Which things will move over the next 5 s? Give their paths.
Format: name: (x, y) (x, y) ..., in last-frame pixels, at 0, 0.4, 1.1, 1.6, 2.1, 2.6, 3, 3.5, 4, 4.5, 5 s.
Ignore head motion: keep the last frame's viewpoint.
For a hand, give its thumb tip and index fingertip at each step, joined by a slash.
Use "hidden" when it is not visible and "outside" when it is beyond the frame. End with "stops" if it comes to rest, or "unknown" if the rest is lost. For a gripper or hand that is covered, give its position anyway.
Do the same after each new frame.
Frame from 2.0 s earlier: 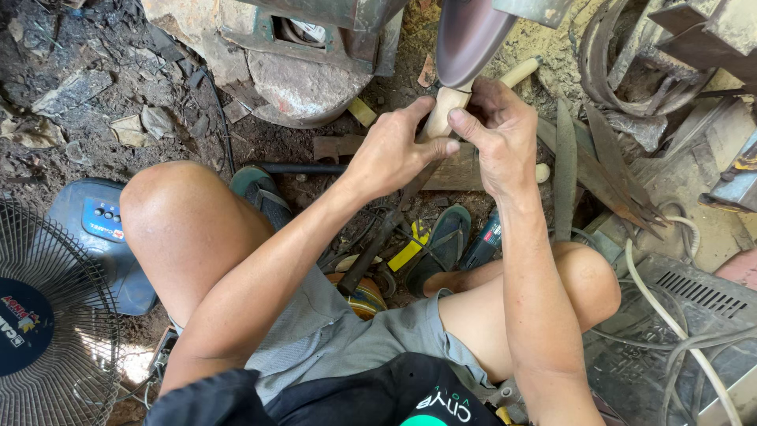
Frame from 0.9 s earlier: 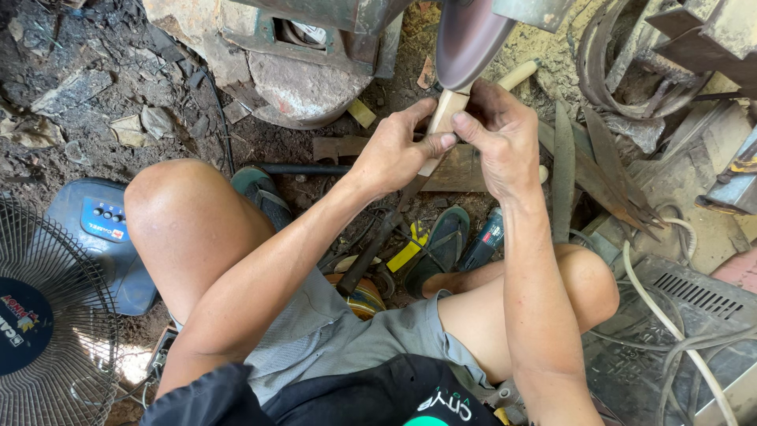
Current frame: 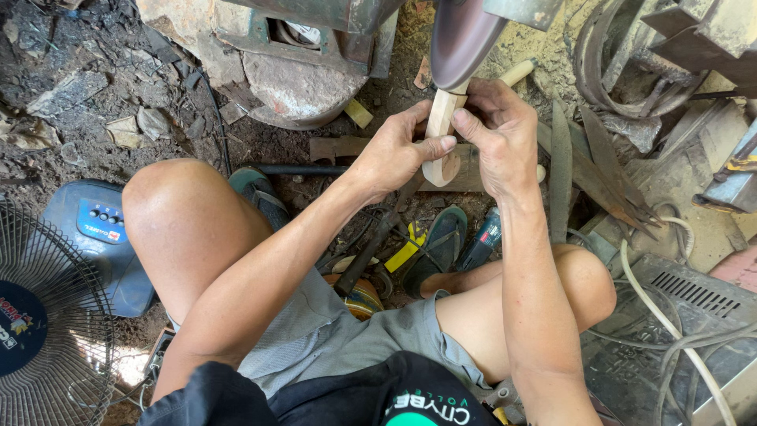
left hand: (456, 144)/(456, 111) (451, 138)/(451, 110) (453, 145)/(440, 121) (453, 138)/(438, 111) (452, 137)/(438, 110) (451, 135)/(436, 99) (448, 128)/(439, 102) (441, 125)/(453, 110) (449, 133)/(449, 110) (452, 134)/(451, 113) (446, 129)/(445, 113)

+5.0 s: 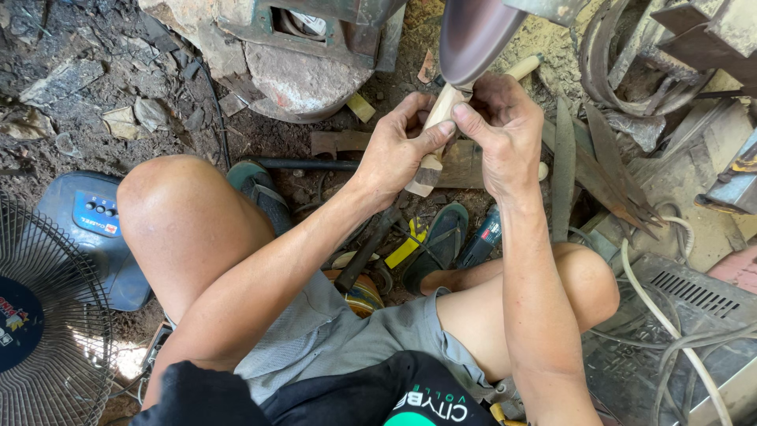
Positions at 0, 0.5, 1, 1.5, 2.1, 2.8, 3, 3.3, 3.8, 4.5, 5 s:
pale carved wooden handle: (435, 137) (435, 136) (437, 119) (440, 118) (440, 118) (440, 118) (441, 119) (440, 118) (440, 119) (439, 124) (438, 126)
left hand: (452, 125)/(450, 109) (443, 118)/(453, 111) (445, 131)/(430, 102) (449, 141)/(432, 108) (448, 133)/(432, 97) (452, 132)/(439, 101) (454, 141)/(442, 108) (455, 139)/(441, 108) (457, 142)/(440, 106) (454, 133)/(428, 94) (460, 143)/(441, 97)

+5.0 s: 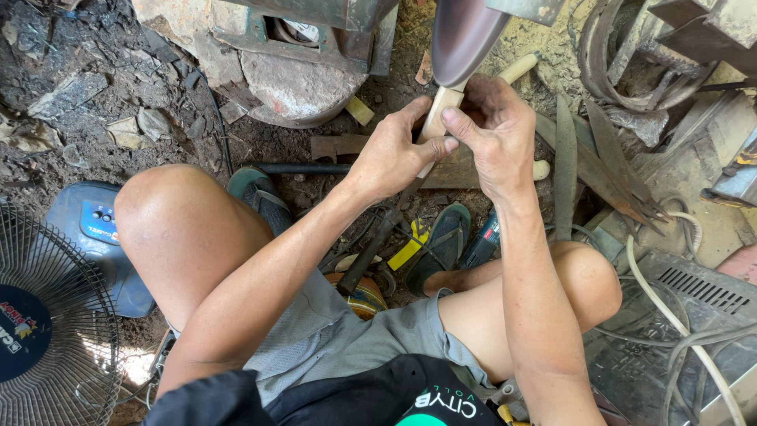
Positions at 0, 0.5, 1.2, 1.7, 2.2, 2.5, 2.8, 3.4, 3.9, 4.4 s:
pale carved wooden handle: (435, 128) (438, 129) (441, 131) (447, 140) (442, 140) (438, 143) (433, 141) stops
left hand: (457, 143)/(438, 98) (458, 137)/(440, 99) (452, 133)/(449, 104) (442, 123)/(457, 104) (453, 129)/(455, 109) (446, 127)/(458, 110) (446, 120)/(454, 109) (438, 116)/(451, 106) (443, 126)/(443, 101) (441, 125)/(447, 107)
right hand: (444, 111)/(453, 84) (456, 111)/(457, 77) (453, 110)/(455, 77) (464, 110)/(462, 81) (456, 111)/(461, 79) stops

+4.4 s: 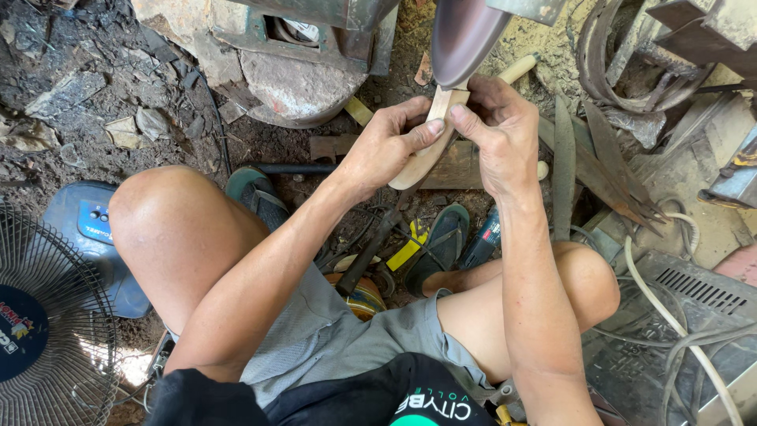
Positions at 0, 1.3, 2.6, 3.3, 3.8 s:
pale carved wooden handle: (431, 140) (436, 120) (445, 128) (438, 120) (438, 131)
left hand: (441, 125)/(446, 108) (448, 142)/(434, 100) (454, 155)/(438, 116) (462, 148)/(434, 100) (454, 140)/(430, 101)
right hand: (452, 111)/(458, 81) (444, 116)/(455, 85) (456, 132)/(464, 96) (451, 117)/(456, 88) (452, 115)/(455, 81)

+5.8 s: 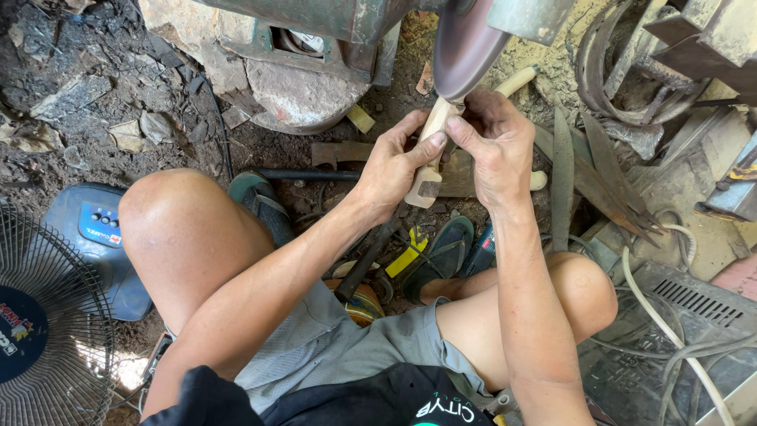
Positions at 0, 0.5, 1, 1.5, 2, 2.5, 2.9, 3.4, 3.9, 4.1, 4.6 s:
pale carved wooden handle: (431, 149) (425, 141) (425, 137) (430, 129) (433, 130) (431, 135) (437, 137) (438, 141) (443, 148) (444, 150) (437, 153)
left hand: (444, 137)/(448, 123) (444, 138)/(428, 101) (439, 144)/(418, 105) (436, 142)/(419, 108) (443, 153)/(426, 120) (441, 147)/(430, 108) (446, 165)/(437, 132) (448, 154)/(445, 125) (441, 139)/(451, 123) (434, 135)/(454, 126) (418, 130)/(446, 130)

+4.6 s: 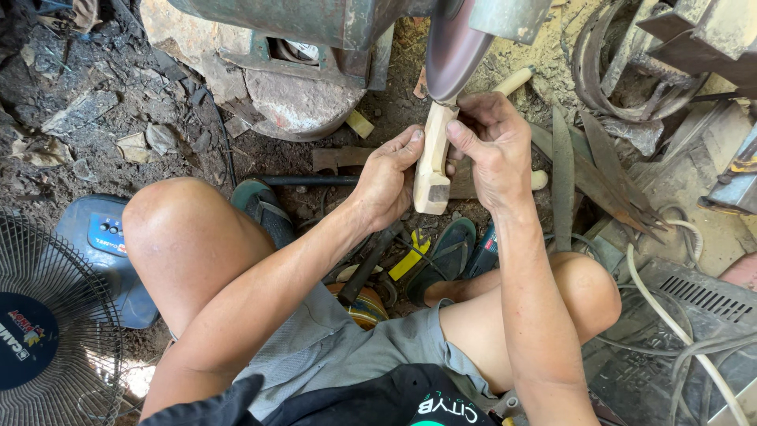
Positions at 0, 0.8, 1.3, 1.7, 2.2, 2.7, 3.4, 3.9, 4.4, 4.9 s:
pale carved wooden handle: (434, 155) (432, 154) (424, 152) (434, 151) (530, 134) (626, 183) (629, 178) (509, 173) (500, 167) (501, 169)
small dark metal ring: hidden hidden hidden (443, 104) (443, 104) (443, 104) (419, 140) (403, 164) (402, 75) (431, 66)
left hand: (416, 132)/(443, 132) (436, 144)/(444, 135) (426, 129)/(442, 128) (449, 154)/(442, 121) (366, 200)/(368, 194) (454, 211)/(462, 202) (440, 99)/(451, 67) (412, 173)/(411, 155) (410, 83)/(407, 48) (431, 74)/(435, 41)
right hand: (448, 124)/(460, 103) (451, 131)/(452, 102) (438, 127)/(455, 109) (446, 153)/(444, 133) (577, 119)/(575, 110) (695, 172)/(672, 154) (685, 167)/(673, 140) (526, 132)/(508, 129) (518, 131)/(500, 130) (514, 129)/(499, 129)

